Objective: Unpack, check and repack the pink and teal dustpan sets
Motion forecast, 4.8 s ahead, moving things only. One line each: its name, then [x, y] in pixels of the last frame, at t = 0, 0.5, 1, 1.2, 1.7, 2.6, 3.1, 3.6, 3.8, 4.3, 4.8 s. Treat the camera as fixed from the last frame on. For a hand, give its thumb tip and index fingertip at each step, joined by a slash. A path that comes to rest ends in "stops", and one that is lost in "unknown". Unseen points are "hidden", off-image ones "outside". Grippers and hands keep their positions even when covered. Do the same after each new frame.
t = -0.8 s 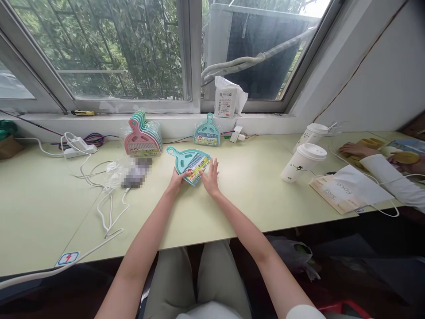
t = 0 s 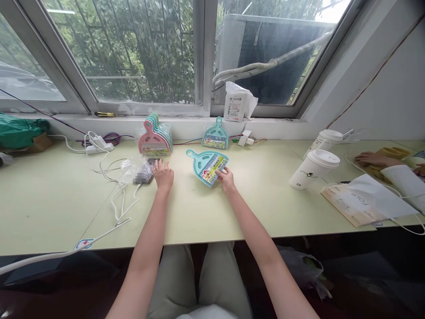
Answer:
clear plastic bag: [136, 170] [175, 165] [171, 166] [171, 165] [184, 158] [177, 158] [180, 159] [189, 161] [190, 161] [198, 166] [205, 163]
left hand: [173, 170]/[173, 163] [195, 174]/[200, 173] [182, 174]/[183, 171] [178, 172]/[181, 166] [185, 171]/[190, 164] [186, 163]/[166, 158] [188, 165]/[185, 160] [200, 170]/[201, 166] [202, 171]/[202, 167] [207, 175]/[208, 170] [209, 173]/[211, 168]

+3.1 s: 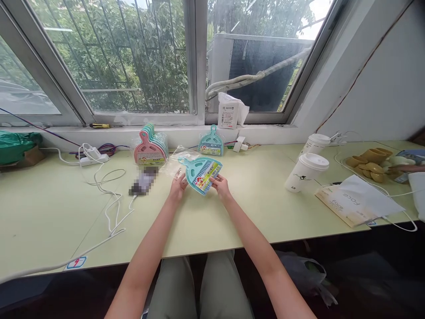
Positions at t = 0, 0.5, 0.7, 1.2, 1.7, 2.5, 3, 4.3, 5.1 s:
teal dustpan and brush set: [202, 173] [204, 171] [204, 171] [205, 171] [207, 168] [205, 167] [192, 170] [201, 177] [205, 169]
colorful paper label card: [208, 176] [209, 175] [209, 175] [210, 176] [211, 173] [210, 173] [197, 175] [204, 184] [206, 177]
clear plastic bag: [177, 167] [185, 170] [186, 169] [194, 174] [200, 171] [204, 171] [192, 173] [201, 179] [205, 170]
left hand: [185, 173]/[181, 168] [197, 178]/[197, 174] [198, 179]/[199, 175] [203, 183]/[204, 178] [206, 181]/[207, 176] [204, 181]/[203, 175] [189, 179]/[189, 174] [197, 189]/[198, 181] [197, 181]/[200, 183]
right hand: [209, 177]/[211, 174] [210, 176]/[212, 174] [210, 176]/[212, 174] [210, 177]/[213, 175] [212, 175]/[214, 173] [210, 175]/[214, 172] [219, 176]/[218, 168] [217, 177]/[217, 171] [220, 175]/[222, 173]

